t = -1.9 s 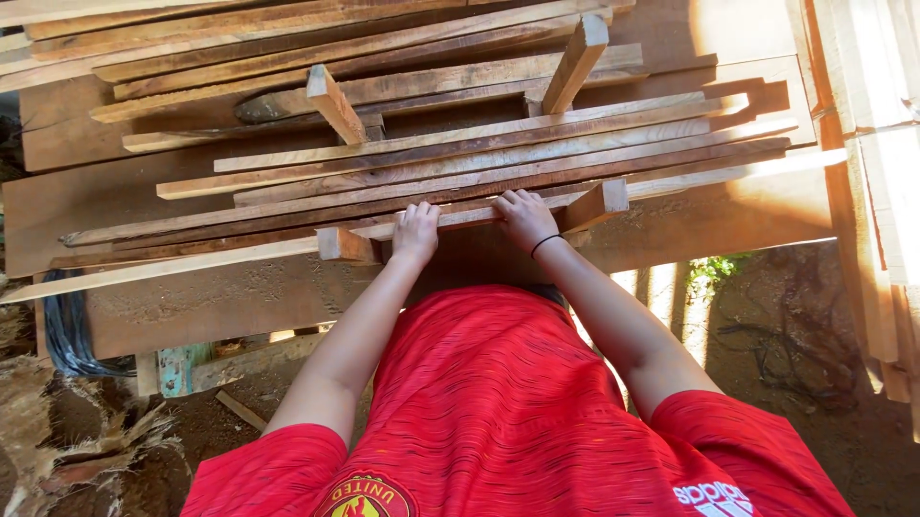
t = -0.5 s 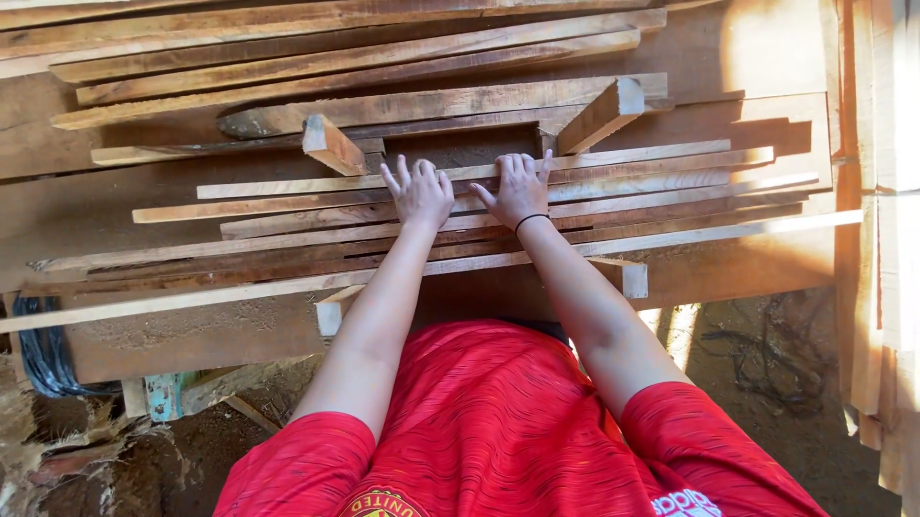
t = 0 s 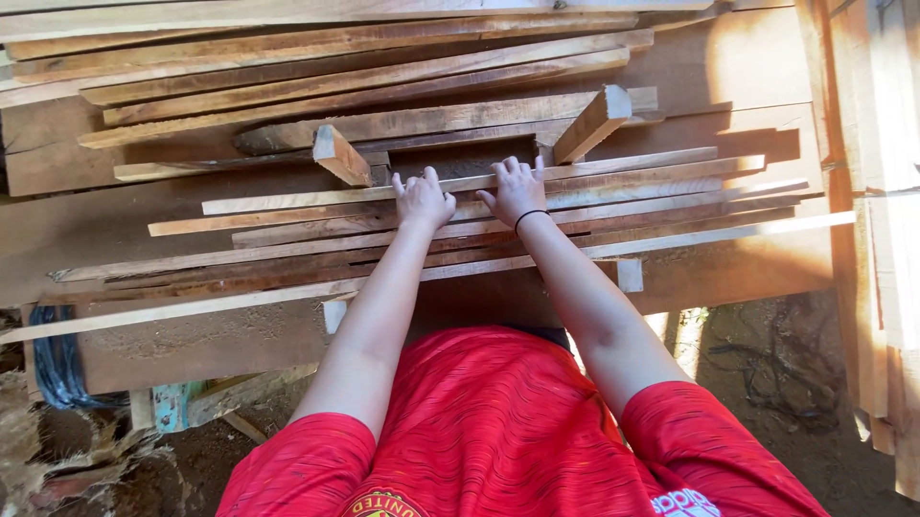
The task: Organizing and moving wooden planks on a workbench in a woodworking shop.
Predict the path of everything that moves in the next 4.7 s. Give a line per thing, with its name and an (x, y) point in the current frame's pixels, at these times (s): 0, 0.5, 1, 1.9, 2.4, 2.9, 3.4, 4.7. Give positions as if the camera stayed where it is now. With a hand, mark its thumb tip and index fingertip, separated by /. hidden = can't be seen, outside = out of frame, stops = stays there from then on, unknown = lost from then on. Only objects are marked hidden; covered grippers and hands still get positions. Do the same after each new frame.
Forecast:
short light wooden plank: (463, 184) (448, 201) (454, 199) (459, 246) (463, 246) (463, 240) stops
left hand: (444, 198)/(431, 182) (441, 213)/(432, 188) (434, 214)/(433, 190) (434, 243)/(429, 233) (436, 262)/(436, 247) (451, 269)/(434, 236) (443, 248)/(433, 238) (449, 237)/(442, 235)
right hand: (480, 194)/(496, 168) (483, 214)/(498, 180) (473, 214)/(486, 186) (481, 245)/(490, 227) (481, 264)/(489, 237) (475, 261)/(488, 230) (482, 241)/(487, 230) (477, 241)/(485, 226)

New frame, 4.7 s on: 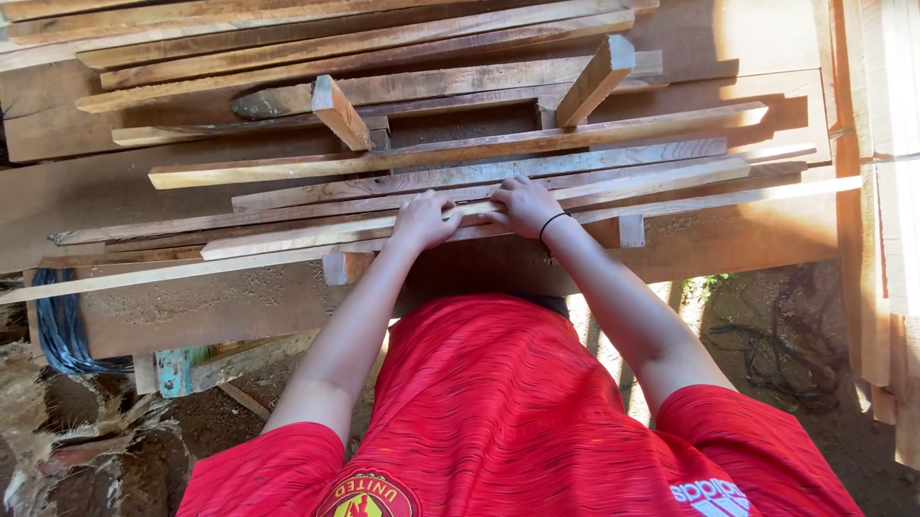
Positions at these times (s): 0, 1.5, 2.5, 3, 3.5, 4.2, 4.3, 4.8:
short greyish wooden plank: (479, 174) (479, 174) (478, 177) (476, 177) (474, 184) (473, 201) stops
left hand: (458, 213)/(450, 212) (455, 219)/(450, 205) (440, 177)/(436, 176) (445, 183)/(430, 175) (436, 186)/(430, 178) (432, 195)/(430, 197) (434, 198)/(434, 197) (440, 201)/(431, 206)
right hand: (486, 217)/(495, 202) (475, 224)/(484, 202) (488, 170)/(499, 166) (488, 176)/(507, 164) (487, 180)/(505, 170) (495, 207)/(505, 183) (493, 210)/(504, 187) (494, 212)/(503, 198)

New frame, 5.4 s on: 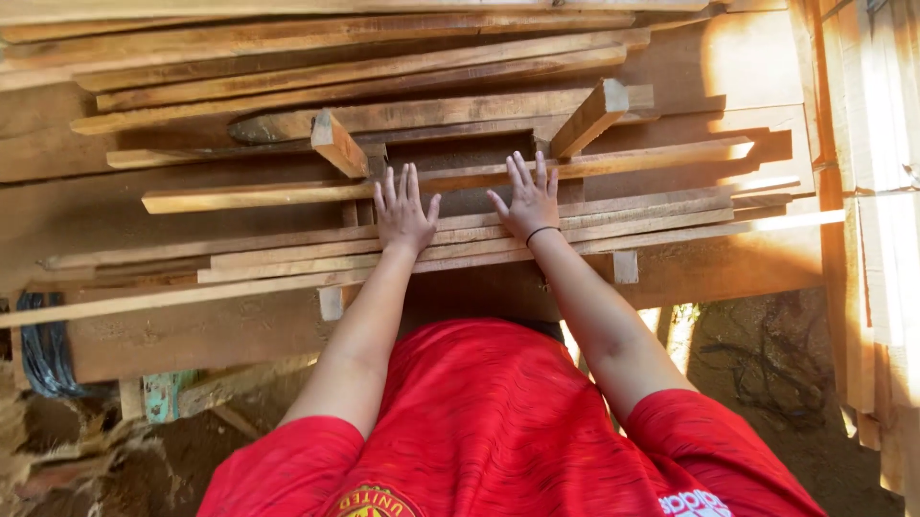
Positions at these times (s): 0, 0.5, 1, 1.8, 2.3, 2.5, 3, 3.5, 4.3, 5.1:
orange-brown wooden plank: (450, 180) (455, 194) (451, 203) (454, 227) (456, 217) (460, 214) (455, 215) (458, 217) (468, 216) (472, 218)
left hand: (436, 198)/(411, 168) (439, 195)/(415, 179) (434, 198)/(420, 198) (431, 223)/(428, 223) (437, 216)/(429, 214) (437, 217)/(429, 215) (435, 217)/(426, 208) (438, 221)/(430, 220) (433, 220)/(426, 218) (439, 227)/(431, 223)
right hand: (488, 194)/(509, 161) (488, 187)/(511, 179) (488, 197)/(506, 181) (494, 227)/(503, 213) (490, 224)/(505, 201) (491, 220)/(505, 199) (493, 221)/(504, 200) (494, 225)/(504, 202) (501, 220)/(508, 202) (507, 219)/(508, 204)

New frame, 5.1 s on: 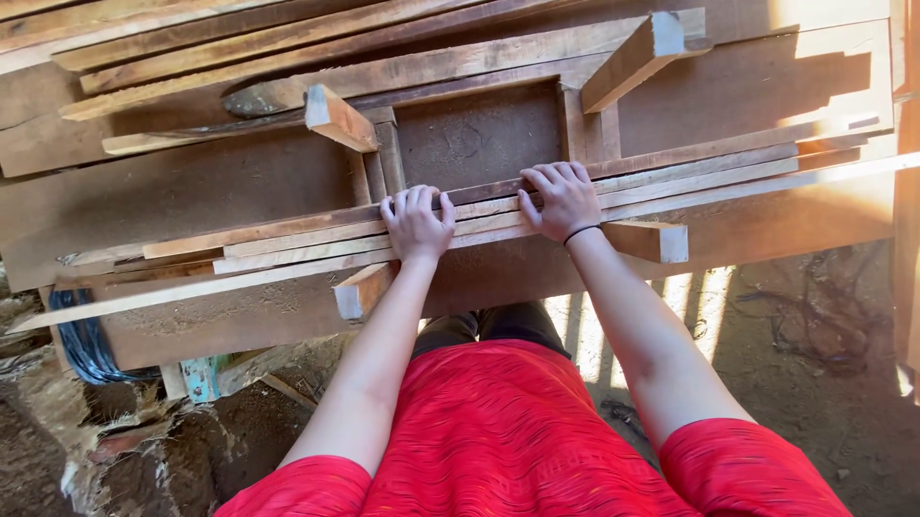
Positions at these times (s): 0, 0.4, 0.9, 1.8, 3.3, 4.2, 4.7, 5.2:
long pale wooden strip: (467, 238) (467, 238) (467, 238) (484, 244) (436, 177) (451, 171) (443, 146) (448, 142)
short light wooden plank: (496, 221) (496, 221) (496, 221) (512, 225) hidden (458, 154) hidden hidden
orange-brown wooden plank: (482, 192) (489, 193) (495, 194) (500, 194) hidden hidden hidden hidden
long dark brown wooden slat: hidden hidden hidden hidden (410, 208) (409, 200) (409, 178) (411, 173)
short reddish slat with pointed end: hidden hidden hidden hidden (498, 197) (493, 191) (490, 170) (490, 162)
left hand: (445, 200)/(436, 194) (446, 200)/(438, 196) (447, 201)/(439, 198) (427, 266)/(450, 255) (381, 212)/(417, 193) (383, 243)/(415, 224) (411, 184)/(442, 165) (413, 188)/(441, 170)
right hand: (522, 192)/(523, 173) (525, 193)/(526, 173) (528, 195)/(531, 178) (509, 240)/(518, 174) (477, 185)/(477, 154) (512, 206)/(493, 143) (501, 185)/(493, 135) (500, 177)/(490, 125)

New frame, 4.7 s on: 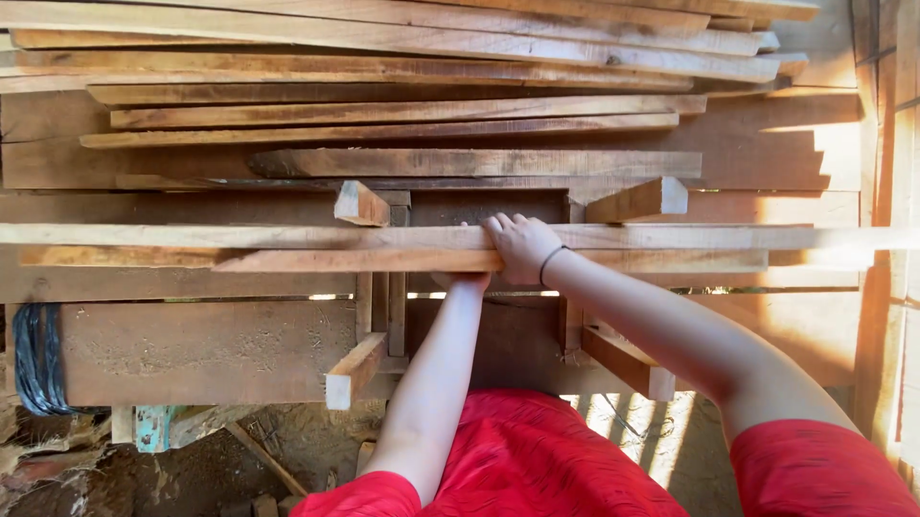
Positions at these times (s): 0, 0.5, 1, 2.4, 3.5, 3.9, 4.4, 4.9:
long pale wooden strip: (453, 237) (457, 233) (474, 238) (462, 287) stops
long dark brown wooden slat: (417, 258) (419, 254) (441, 253) (455, 282) (450, 318) (447, 302) (447, 284) (447, 284)
short reddish slat with pointed end: (492, 261) (493, 253) (502, 252) (498, 288) (494, 339) stops
left hand: (417, 264)/(448, 249) (417, 265)/(445, 252) (492, 280)/(463, 228) (439, 296)/(440, 271) (448, 355)/(440, 328) (448, 354)/(435, 325) (456, 341)/(436, 322) (444, 343)/(437, 320)
right hand: (500, 276)/(498, 231) (501, 270)/(497, 223) (528, 262)/(527, 221) (515, 302)/(513, 278) (502, 359)/(510, 331) (496, 359)/(508, 326) (492, 345)/(509, 320) (508, 349)/(525, 323)

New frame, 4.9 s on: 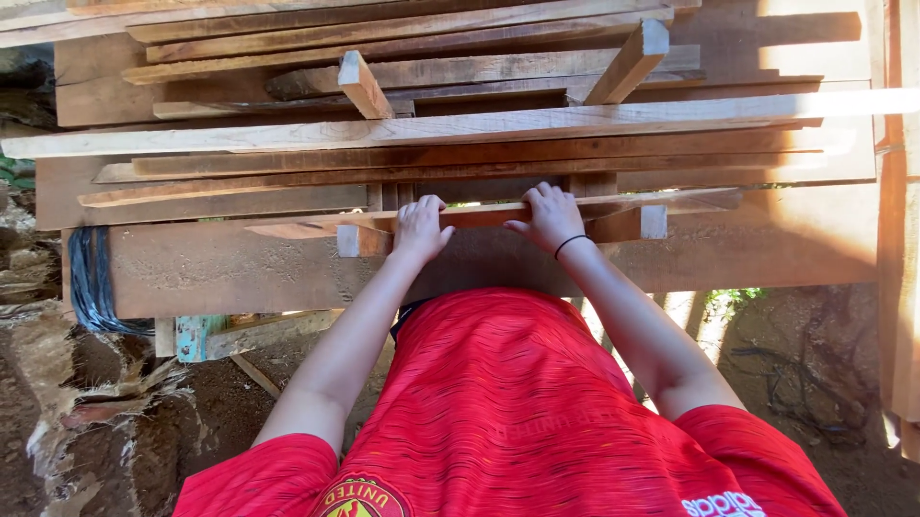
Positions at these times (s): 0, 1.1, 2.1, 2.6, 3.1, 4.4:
long dark brown wooden slat: (453, 172) (453, 172) (453, 172) (450, 171) (449, 189) (447, 197)
left hand: (450, 229)/(442, 207) (457, 230)/(445, 216) (458, 232)/(446, 217) (457, 208)/(432, 175) (436, 200)/(423, 177) (439, 201)/(429, 185)
right hand: (511, 225)/(527, 201) (507, 212)/(524, 210) (507, 230)/(513, 204) (501, 208)/(523, 172) (514, 187)/(528, 170) (510, 195)/(527, 182)

